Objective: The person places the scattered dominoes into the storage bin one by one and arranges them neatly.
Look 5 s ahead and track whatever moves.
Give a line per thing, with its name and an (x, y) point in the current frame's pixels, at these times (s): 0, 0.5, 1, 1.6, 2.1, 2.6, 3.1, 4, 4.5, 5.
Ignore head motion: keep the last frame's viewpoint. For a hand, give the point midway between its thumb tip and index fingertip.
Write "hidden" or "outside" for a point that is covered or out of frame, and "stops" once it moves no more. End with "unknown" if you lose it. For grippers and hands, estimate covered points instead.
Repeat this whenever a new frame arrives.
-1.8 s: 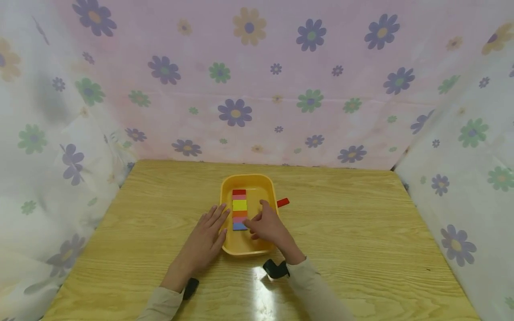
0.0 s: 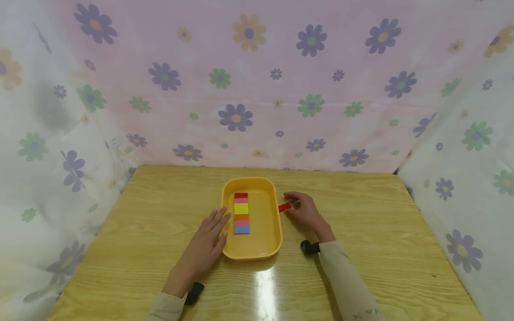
red domino: (284, 207) (284, 206) (286, 208) (287, 203) (276, 207) (253, 220) (250, 218) (252, 216) (250, 219) (246, 229)
right hand: (279, 203) (278, 204) (280, 205) (284, 201) (272, 207) (250, 218) (247, 216) (249, 211) (247, 213) (242, 221)

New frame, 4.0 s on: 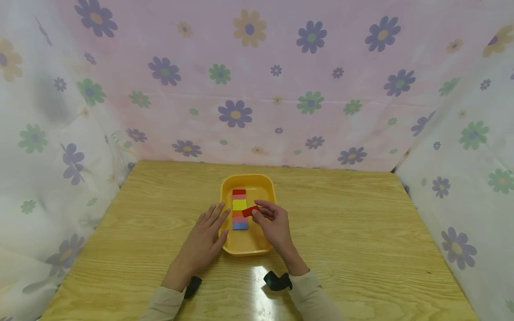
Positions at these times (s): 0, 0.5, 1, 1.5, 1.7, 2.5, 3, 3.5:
red domino: (251, 211) (248, 214) (245, 224) (244, 234) (243, 235) (240, 233) (240, 233) hidden
right hand: (248, 207) (246, 209) (240, 216) (242, 223) (243, 224) (244, 222) (245, 221) unknown

